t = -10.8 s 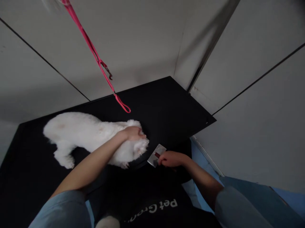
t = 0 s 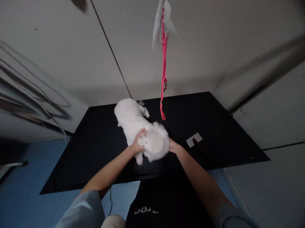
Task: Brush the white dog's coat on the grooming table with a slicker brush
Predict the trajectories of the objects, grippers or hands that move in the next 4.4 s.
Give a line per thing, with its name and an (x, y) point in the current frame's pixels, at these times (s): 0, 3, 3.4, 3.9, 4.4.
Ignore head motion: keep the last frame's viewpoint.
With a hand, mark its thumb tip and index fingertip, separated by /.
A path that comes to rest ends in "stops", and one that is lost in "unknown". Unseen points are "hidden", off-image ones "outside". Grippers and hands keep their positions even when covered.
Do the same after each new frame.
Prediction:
left hand: (151, 143)/(153, 137) (165, 131)/(161, 131) stops
right hand: (161, 137)/(156, 140) (163, 174)/(160, 173) (162, 190)/(161, 190) (158, 176)/(156, 175) (161, 205)/(159, 206)

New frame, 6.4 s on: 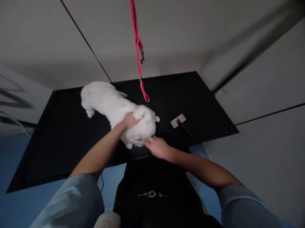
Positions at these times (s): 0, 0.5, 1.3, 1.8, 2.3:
thin metal grooming comb: (142, 141) (141, 152) (139, 154) (140, 150) (142, 145)
right hand: (151, 151)/(149, 151) (152, 154)/(150, 154) (151, 159)/(150, 160) (153, 155)/(151, 154) (152, 153)/(150, 152)

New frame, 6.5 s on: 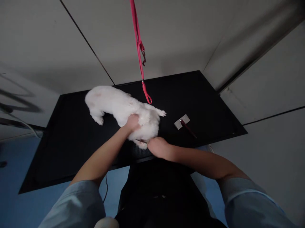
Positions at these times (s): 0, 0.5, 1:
thin metal grooming comb: (143, 142) (144, 152) hidden
left hand: (143, 124)/(141, 122) (146, 120)/(145, 119) (151, 119)/(148, 120)
right hand: (153, 153)/(151, 153) (153, 157)/(152, 157) (149, 161)/(149, 161)

